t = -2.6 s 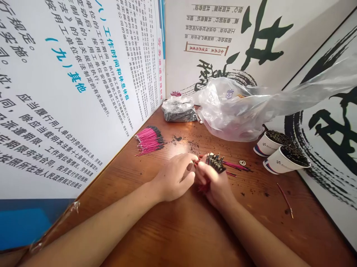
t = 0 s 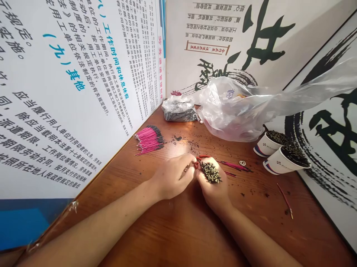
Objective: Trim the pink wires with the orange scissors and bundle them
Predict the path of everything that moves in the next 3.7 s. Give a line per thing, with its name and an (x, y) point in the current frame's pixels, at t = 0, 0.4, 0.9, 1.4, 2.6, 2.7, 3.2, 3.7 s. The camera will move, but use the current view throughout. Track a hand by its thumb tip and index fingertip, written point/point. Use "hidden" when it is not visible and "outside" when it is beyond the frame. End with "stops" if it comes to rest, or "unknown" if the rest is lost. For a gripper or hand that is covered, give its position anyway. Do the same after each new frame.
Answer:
bundle of pink wires with black ends: (210, 172) (206, 177) (206, 177) (205, 178) (200, 180) stops
left hand: (192, 168)/(194, 170) (195, 169)/(198, 173) (194, 170)/(196, 172) (194, 173)/(198, 168) (198, 180)/(208, 172) (195, 177)/(204, 173) (191, 173)/(200, 178) (196, 170)/(198, 174)
right hand: (196, 171)/(197, 168) (193, 175)/(194, 174) (191, 175)/(193, 175) (192, 174)/(194, 176) (183, 182)/(182, 178) (183, 182)/(181, 174) (185, 178)/(185, 173) (184, 175)/(182, 168)

